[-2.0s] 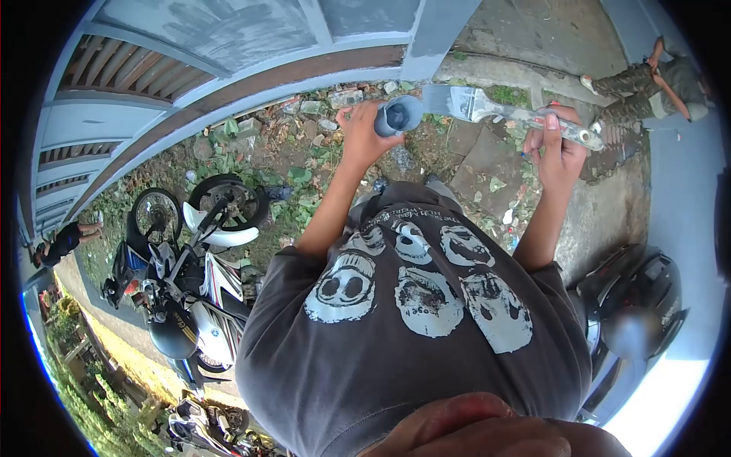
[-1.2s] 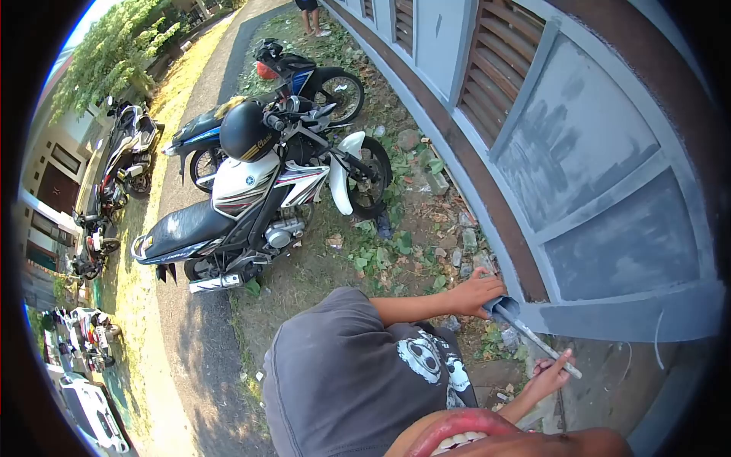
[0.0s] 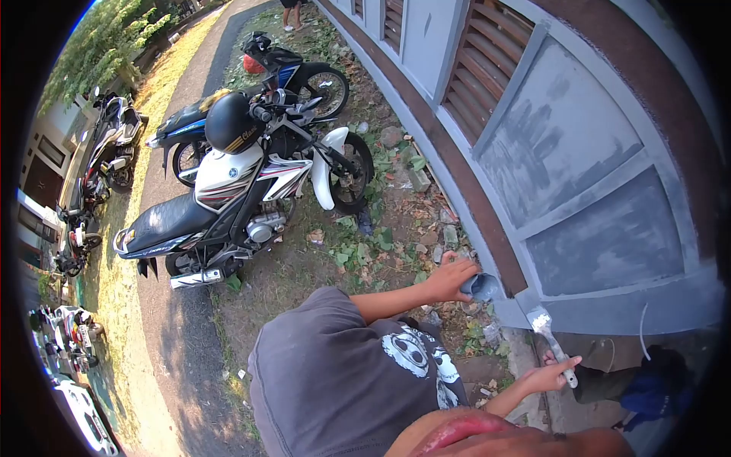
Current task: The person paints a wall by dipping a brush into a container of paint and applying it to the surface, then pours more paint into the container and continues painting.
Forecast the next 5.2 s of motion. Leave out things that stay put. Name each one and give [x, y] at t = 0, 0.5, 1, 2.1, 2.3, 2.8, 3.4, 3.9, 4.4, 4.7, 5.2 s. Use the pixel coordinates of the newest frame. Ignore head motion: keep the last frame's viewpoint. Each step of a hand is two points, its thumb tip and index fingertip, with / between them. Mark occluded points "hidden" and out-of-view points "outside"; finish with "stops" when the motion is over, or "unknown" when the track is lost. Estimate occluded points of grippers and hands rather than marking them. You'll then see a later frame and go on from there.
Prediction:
small plastic paint cup: [481, 287] [426, 208] [408, 195] [447, 231] [447, 230] [434, 229] [440, 269] [433, 319] [410, 343] [374, 346] [184, 352]
paintbrush: [551, 340] [560, 336] [563, 330] [564, 304] [555, 296] [535, 320] [536, 336] [529, 346] [522, 345] [522, 348] [532, 358]
left hand: [468, 299]/[479, 274] [425, 226]/[415, 198] [411, 214]/[396, 189] [444, 251]/[439, 218] [444, 252]/[439, 218] [431, 252]/[422, 214] [439, 288]/[428, 258] [432, 336]/[422, 311] [414, 359]/[396, 337] [383, 363]/[357, 342] [199, 360]/[168, 352]
right hand: [579, 358]/[565, 354] [584, 363]/[569, 358] [579, 357]/[573, 350] [577, 344]/[573, 332] [569, 334]/[565, 319] [543, 335]/[543, 325] [551, 352]/[544, 335] [533, 358]/[529, 347] [531, 359]/[526, 346] [530, 362]/[525, 349] [532, 371]/[532, 359]

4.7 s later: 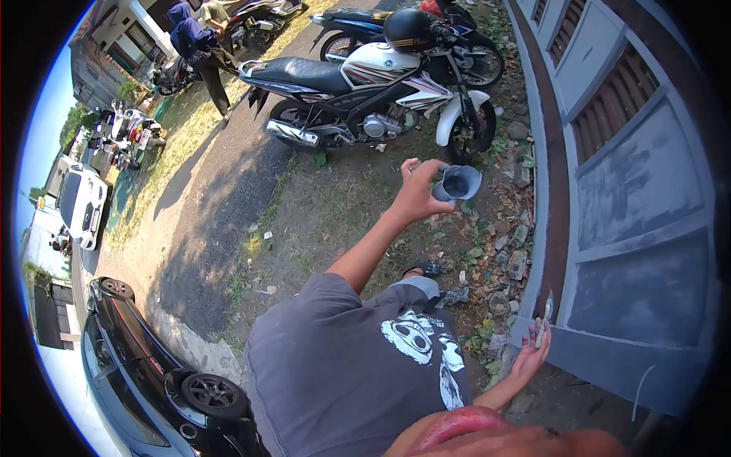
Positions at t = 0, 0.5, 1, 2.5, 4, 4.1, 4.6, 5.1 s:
small plastic paint cup: [457, 184] [322, 75] [404, 153] [482, 251] [512, 298] stops
paintbrush: [546, 318] [548, 336] [525, 358] [564, 382] [524, 353] [526, 356] [496, 338] [507, 351]
left hand: [453, 206]/[447, 172] [331, 85]/[307, 70] [406, 165]/[391, 149] [473, 263]/[476, 248] [506, 298]/[517, 295] stops
right hand: [546, 335]/[547, 323] [541, 349]/[546, 339] [517, 362]/[514, 360] [541, 384]/[539, 380] [513, 347]/[509, 344] [514, 351]/[510, 347] [488, 337]/[485, 338] [499, 345]/[492, 349]

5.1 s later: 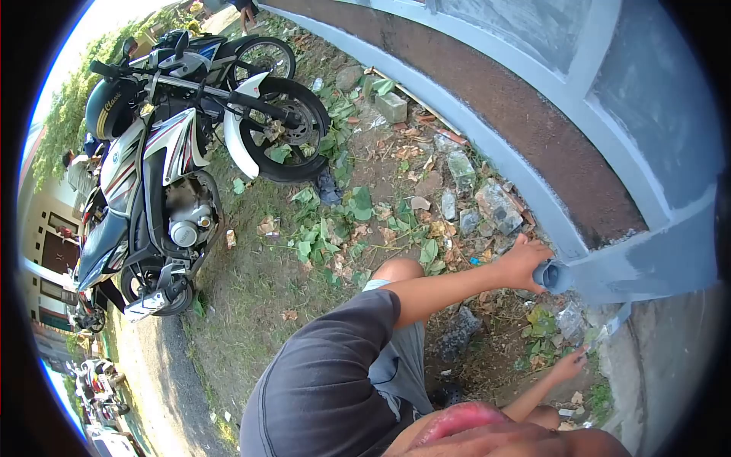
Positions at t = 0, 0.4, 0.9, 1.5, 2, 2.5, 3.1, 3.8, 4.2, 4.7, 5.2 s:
small plastic paint cup: [552, 275] [553, 278] [550, 273] [550, 273] [544, 268] [539, 263] [542, 268] [539, 266] [537, 264] [539, 268] [534, 263]
paintbrush: [603, 334] [633, 317] [592, 321] [626, 317] [620, 326] [658, 323] [595, 307] [581, 299] [606, 293] [631, 286] [594, 294]
left hand: [540, 293]/[550, 260] [540, 293]/[548, 262] [537, 287]/[547, 257] [537, 285]/[547, 253] [532, 282]/[539, 251] [528, 280]/[533, 248] [527, 284]/[534, 248] [524, 283]/[531, 249] [524, 279]/[530, 247] [526, 283]/[534, 249] [526, 277]/[531, 243]
right hand: [585, 343]/[576, 350] [616, 334]/[609, 336] [585, 329]/[582, 339] [608, 335]/[603, 340] [609, 342]/[607, 349] [638, 347]/[639, 348] [584, 322]/[586, 328] [569, 315]/[572, 320] [592, 309]/[593, 315] [610, 303]/[612, 308] [584, 309]/[582, 317]

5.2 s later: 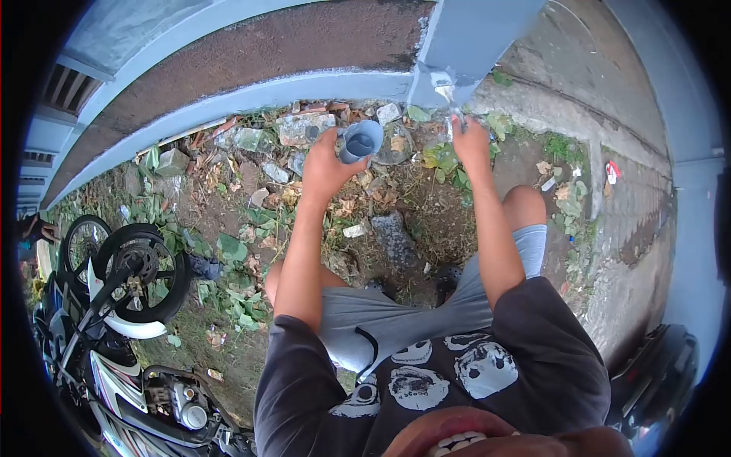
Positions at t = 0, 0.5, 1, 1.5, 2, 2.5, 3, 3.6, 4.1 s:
small plastic paint cup: [360, 143] [357, 143] [359, 141] [359, 140] [360, 139] [362, 138] [373, 143] [392, 141] [391, 143]
paintbrush: [449, 97] [452, 93] [467, 91] [436, 130] [483, 75] [466, 97] [450, 129] [486, 95] [470, 120]
right hand: [454, 117]/[462, 123] [453, 120]/[458, 126] [468, 116]/[472, 123] [437, 144]/[446, 150] [477, 111]/[480, 113] [469, 119]/[474, 123] [455, 142]/[462, 146] [486, 131]/[487, 133] [469, 138]/[473, 147]

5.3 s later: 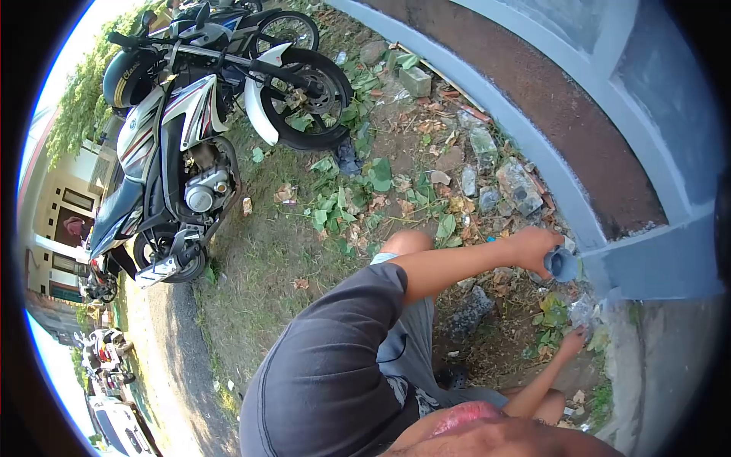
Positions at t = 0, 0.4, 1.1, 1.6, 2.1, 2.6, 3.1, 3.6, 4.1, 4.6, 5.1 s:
paintbrush: [592, 316] [613, 311] [583, 306] [602, 304] [630, 321] [596, 327] [592, 298] [594, 315] [594, 316] [594, 309] [586, 299]
right hand: [584, 324]/[584, 329] [597, 323]/[596, 328] [574, 317]/[572, 324] [584, 322]/[582, 328] [602, 333]/[598, 337] [582, 331]/[569, 331] [580, 310]/[566, 312] [584, 316]/[570, 315] [582, 320]/[569, 318] [584, 313]/[570, 313] [582, 309]/[570, 308]

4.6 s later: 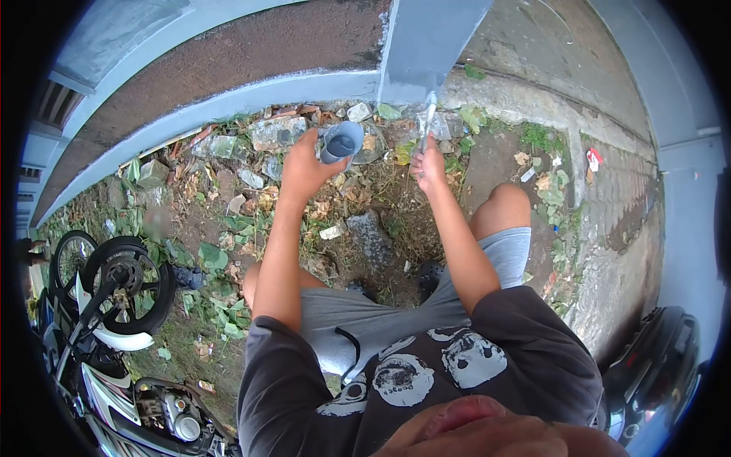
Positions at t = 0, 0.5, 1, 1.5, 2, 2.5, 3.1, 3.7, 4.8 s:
small plastic paint cup: [340, 143] [340, 141] [335, 142] [344, 139] [342, 138] [339, 142] [337, 145] [335, 144] [329, 155]
paintbrush: [427, 118] [414, 120] [421, 113] [436, 117] [431, 118] [423, 129] [422, 97] [423, 104] [433, 106]
left hand: [345, 162]/[319, 137] [344, 165]/[321, 134] [344, 168]/[319, 142] [348, 161]/[324, 139] [346, 165]/[323, 142] [343, 163]/[317, 139] [341, 163]/[313, 133] [336, 160]/[313, 131] [329, 176]/[309, 143]
right hand: [425, 130]/[416, 145] [421, 130]/[415, 141] [434, 132]/[434, 146] [453, 138]/[455, 141] [444, 131]/[442, 133] [440, 146]/[438, 141] [437, 114]/[444, 114] [430, 130]/[435, 134] [438, 132]/[443, 135]

